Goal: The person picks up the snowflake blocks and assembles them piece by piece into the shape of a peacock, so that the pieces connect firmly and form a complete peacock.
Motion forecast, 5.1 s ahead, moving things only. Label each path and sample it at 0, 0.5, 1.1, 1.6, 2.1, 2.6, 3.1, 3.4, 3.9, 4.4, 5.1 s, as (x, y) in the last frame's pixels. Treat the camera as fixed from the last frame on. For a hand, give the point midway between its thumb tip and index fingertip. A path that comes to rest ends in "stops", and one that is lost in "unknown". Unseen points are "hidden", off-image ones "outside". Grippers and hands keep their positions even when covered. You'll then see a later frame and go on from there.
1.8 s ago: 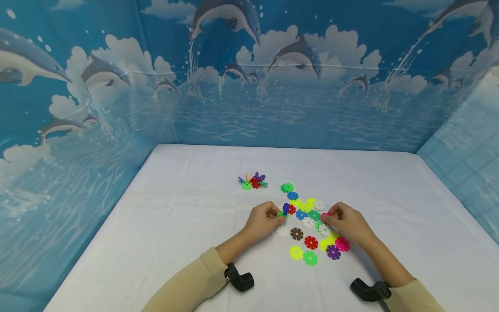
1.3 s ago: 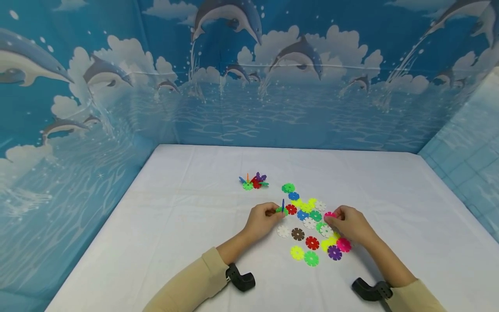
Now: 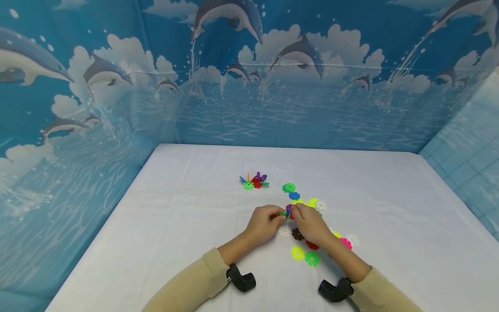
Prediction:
green and blue snowflake block assembly: (284, 214) (285, 215) (287, 213) (286, 213) (285, 212) (284, 210) (284, 210) (285, 212) (285, 213) (286, 214) (278, 205)
pink snowflake block: (289, 211) (290, 210) (293, 211) (292, 210) (292, 208) (291, 206) (290, 206) (292, 208) (290, 208) (289, 209) (281, 197)
pink snowflake block: (345, 244) (345, 244) (345, 244) (345, 244) (348, 245) (350, 243) (331, 224) (307, 216) (294, 213) (293, 212) (286, 200)
left hand: (293, 218) (294, 220) (296, 219) (294, 218) (294, 217) (292, 216) (293, 216) (294, 217) (294, 219) (294, 221) (286, 208)
right hand: (302, 214) (302, 215) (321, 211) (334, 225) (348, 237) (352, 241) (335, 223) (314, 216) (305, 213) (303, 213) (320, 207)

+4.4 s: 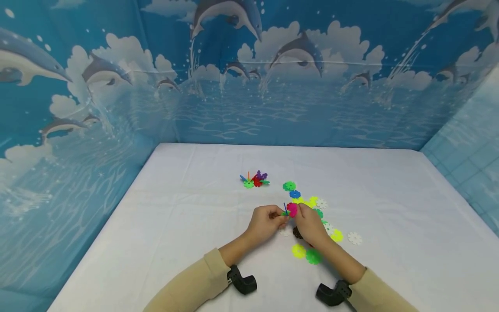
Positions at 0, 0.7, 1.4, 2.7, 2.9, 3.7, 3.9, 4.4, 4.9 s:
green and blue snowflake block assembly: (286, 212) (279, 203) (231, 186) stops
pink snowflake block: (290, 207) (281, 195) (232, 179) stops
pink snowflake block: (293, 211) (287, 199) (238, 183) stops
light green snowflake block: (291, 185) (291, 185) (291, 185) (292, 184) (290, 183) (293, 202) (296, 208) (296, 217) (297, 217)
white snowflake block: (355, 238) hidden hidden (357, 233) (356, 233) (324, 212) (313, 212) (302, 213) (301, 213)
left hand: (295, 219) (286, 207) (239, 190) (300, 184) (300, 184) (302, 203) (303, 210) (303, 220) (303, 221)
right hand: (304, 212) (320, 206) (356, 216) (361, 237) (361, 237) (331, 213) (321, 212) (313, 215) (312, 215)

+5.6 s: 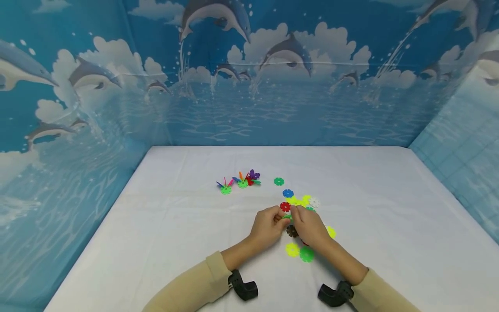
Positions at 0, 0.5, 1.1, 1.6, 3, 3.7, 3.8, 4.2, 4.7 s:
light green snowflake block: (287, 217) (281, 212) (285, 210) (285, 212) (282, 215) (284, 218) (284, 218) (281, 215) (279, 209)
white snowflake block: (291, 213) (283, 208) (281, 206) (281, 206) hidden hidden hidden hidden hidden
white snowflake block: (314, 203) (316, 201) (318, 199) (303, 205) (288, 210) (289, 213) (289, 213) (288, 211) (287, 207)
left hand: (295, 221) (292, 214) (294, 212) (295, 214) (292, 218) (292, 221) (292, 221) (291, 219) (287, 210)
right hand: (301, 215) (319, 199) (320, 202) (308, 206) (301, 215) (302, 216) (302, 216) (300, 216) (301, 209)

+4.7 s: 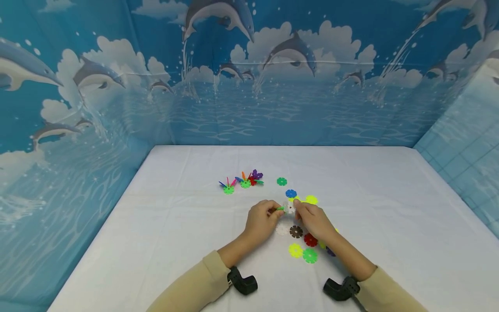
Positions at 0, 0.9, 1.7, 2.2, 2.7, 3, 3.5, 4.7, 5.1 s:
light green snowflake block: (281, 209) (245, 196) stops
white snowflake block: (290, 207) (247, 188) stops
green snowflake block: (281, 181) (281, 181) (285, 181) (286, 180) (282, 202) (281, 215) (285, 220) stops
white snowflake block: (323, 227) (323, 227) (325, 225) (324, 223) (317, 215) (302, 216) (293, 218) stops
left hand: (290, 210) (250, 200) (292, 180) (291, 180) (293, 205) (292, 218) (295, 224) (298, 227) (295, 223)
right hand: (304, 209) (330, 202) (331, 228) (330, 226) (325, 218) (310, 217) (304, 218) (304, 218) (316, 202)

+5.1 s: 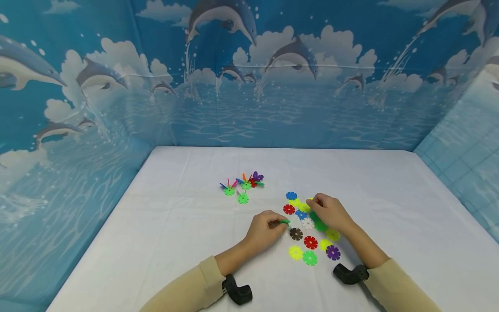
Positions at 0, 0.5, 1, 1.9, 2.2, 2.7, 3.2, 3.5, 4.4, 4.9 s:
green snowflake block: (285, 222) (285, 220) (285, 218) (284, 221) (284, 222) (283, 219) (269, 202) stops
white snowflake block: (292, 221) (289, 214) (285, 211) (286, 214) (287, 216) (286, 212) (267, 193) (265, 192) stops
yellow snowflake block: (310, 201) (313, 199) (312, 203) (291, 218) (292, 220) (291, 217) (273, 196) (271, 193) stops
left hand: (295, 225) (293, 223) (290, 222) (291, 224) (292, 226) (291, 222) (274, 201) (272, 199) (291, 215) (293, 232)
right hand: (317, 205) (318, 202) (315, 208) (301, 218) (300, 220) (301, 216) (326, 214) (332, 215) (339, 226) (340, 234)

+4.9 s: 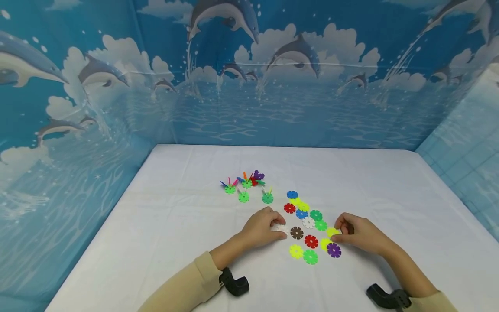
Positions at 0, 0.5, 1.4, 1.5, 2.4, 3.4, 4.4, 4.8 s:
yellow snowflake block: (334, 232) (336, 229) (293, 225) (292, 228) (291, 229) (277, 217) (284, 216) (284, 215)
green snowflake block: (316, 215) (316, 215) (316, 215) (316, 215) (316, 215) (316, 215) (295, 214) (289, 218)
right hand: (340, 234) (340, 233) (301, 226) (300, 227) (301, 224) (324, 216) (303, 220) (300, 218)

